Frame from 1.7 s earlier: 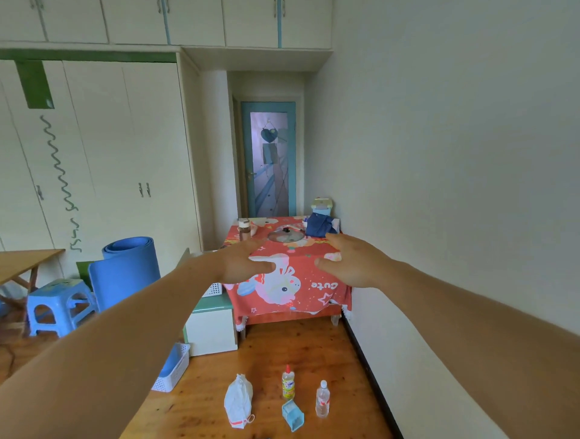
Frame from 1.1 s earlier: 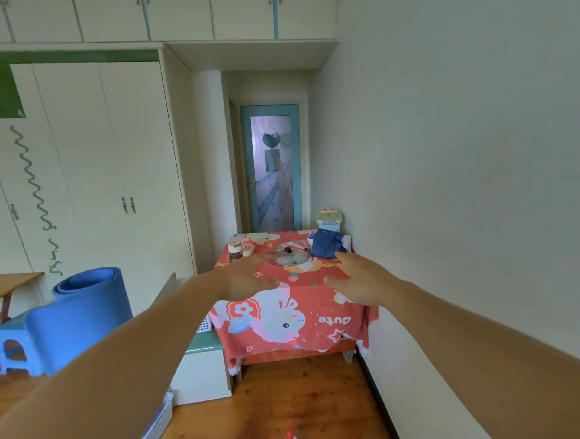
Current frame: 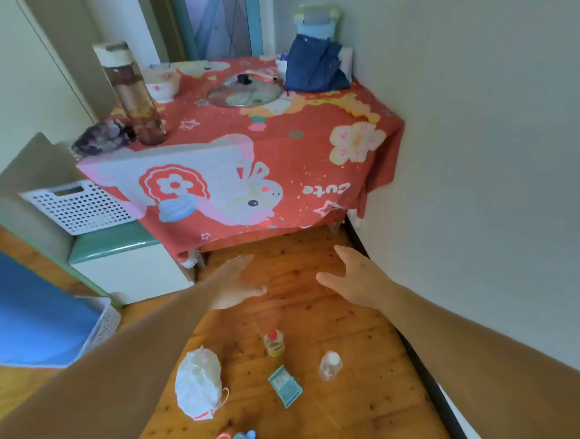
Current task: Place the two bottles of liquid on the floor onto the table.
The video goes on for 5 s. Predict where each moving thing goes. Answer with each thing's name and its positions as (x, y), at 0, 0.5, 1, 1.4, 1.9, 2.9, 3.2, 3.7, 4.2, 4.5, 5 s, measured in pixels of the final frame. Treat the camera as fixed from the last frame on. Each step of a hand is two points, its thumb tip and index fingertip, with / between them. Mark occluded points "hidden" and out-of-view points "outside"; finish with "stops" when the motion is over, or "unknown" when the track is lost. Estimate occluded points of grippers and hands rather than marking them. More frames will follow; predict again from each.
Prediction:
yellow dish soap bottle with red cap: (275, 343) (275, 343) (275, 343) (269, 331) (242, 235) outside outside outside (270, 53) (269, 86) (269, 85)
clear water bottle with white cap: (330, 366) (330, 366) (329, 366) (331, 353) (329, 257) outside outside (354, 5) (303, 60) (299, 90) (302, 89)
right hand: (315, 271)/(334, 241) (317, 363)/(332, 339) (323, 370)/(331, 359) (322, 354)/(331, 341) (318, 240)/(329, 218) outside outside outside (303, 15)/(301, 10) (297, 50)/(296, 47) (299, 46)/(300, 41)

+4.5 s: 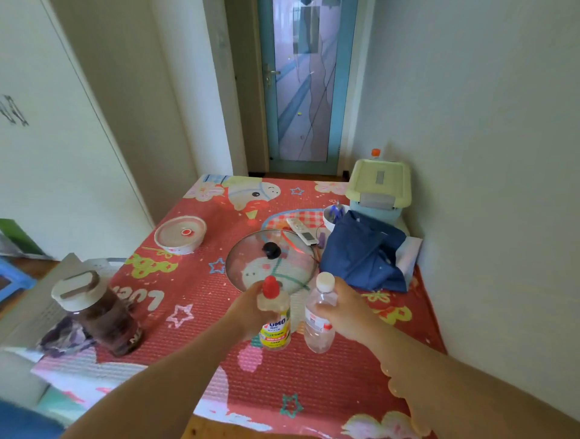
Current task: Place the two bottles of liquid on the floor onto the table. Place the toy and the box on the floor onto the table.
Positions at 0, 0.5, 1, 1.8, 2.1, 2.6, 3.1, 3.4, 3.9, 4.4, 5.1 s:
left hand: (278, 319)/(272, 285) (279, 318)/(268, 280) (270, 335)/(259, 272) unknown
right hand: (314, 306)/(319, 286) (313, 310)/(324, 284) (299, 340)/(334, 272) unknown

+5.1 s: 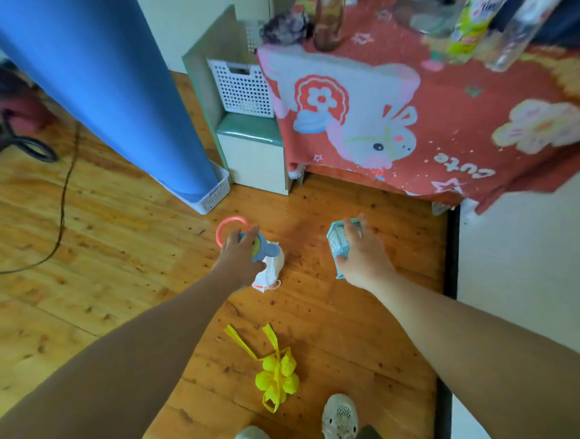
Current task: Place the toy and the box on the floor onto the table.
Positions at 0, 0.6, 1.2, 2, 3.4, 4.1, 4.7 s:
blue rattle toy with pink ring: (252, 243) (271, 78) outside outside (435, 48) (431, 58) (431, 58)
small teal mesh box: (341, 243) (450, 112) outside outside (540, 70) (543, 69) (550, 76)
left hand: (263, 262)/(254, 224) (290, 124)/(286, 33) outside outside (440, 64)/(435, 40) (435, 74)/(434, 49) (468, 10)/outside
right hand: (335, 253)/(346, 213) (461, 119)/(491, 25) outside outside (549, 57)/(562, 31) (550, 53)/(566, 29) (578, 6)/outside

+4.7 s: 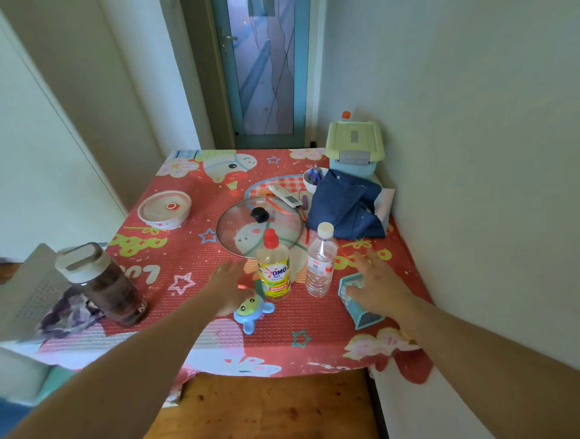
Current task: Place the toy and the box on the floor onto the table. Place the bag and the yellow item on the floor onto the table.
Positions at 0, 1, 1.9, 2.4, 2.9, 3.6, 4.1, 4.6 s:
left hand: (254, 290)/(243, 255) outside unknown
right hand: (345, 284)/(354, 247) outside/(353, 382) unknown

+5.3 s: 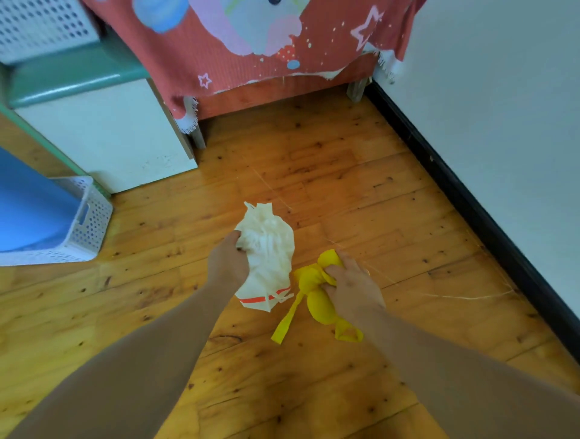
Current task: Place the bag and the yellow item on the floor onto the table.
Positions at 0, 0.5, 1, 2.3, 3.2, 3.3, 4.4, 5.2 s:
white drawstring bag: (265, 256) (249, 17) hidden outside outside outside outside outside
yellow fabric flower with straps: (325, 290) outside hidden hidden outside outside outside outside
left hand: (235, 248)/(244, 234) outside unknown
right hand: (324, 280)/(321, 271) outside unknown

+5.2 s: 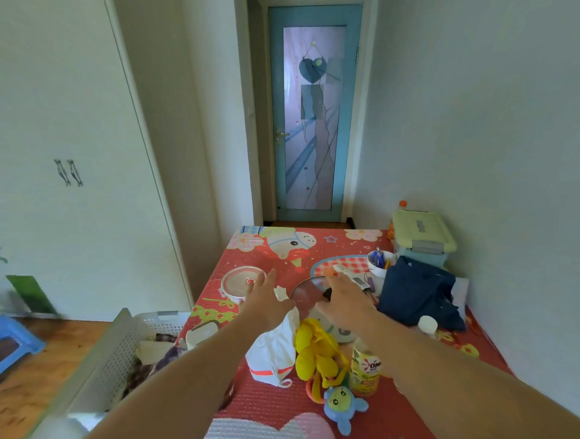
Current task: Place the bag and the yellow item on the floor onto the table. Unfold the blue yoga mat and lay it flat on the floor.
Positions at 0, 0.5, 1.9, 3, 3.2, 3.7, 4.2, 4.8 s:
left hand: (292, 297)/(271, 265) (284, 358)/(251, 302) outside outside outside outside outside unknown
right hand: (315, 301)/(324, 274) (306, 345)/(311, 296) outside outside outside outside unknown

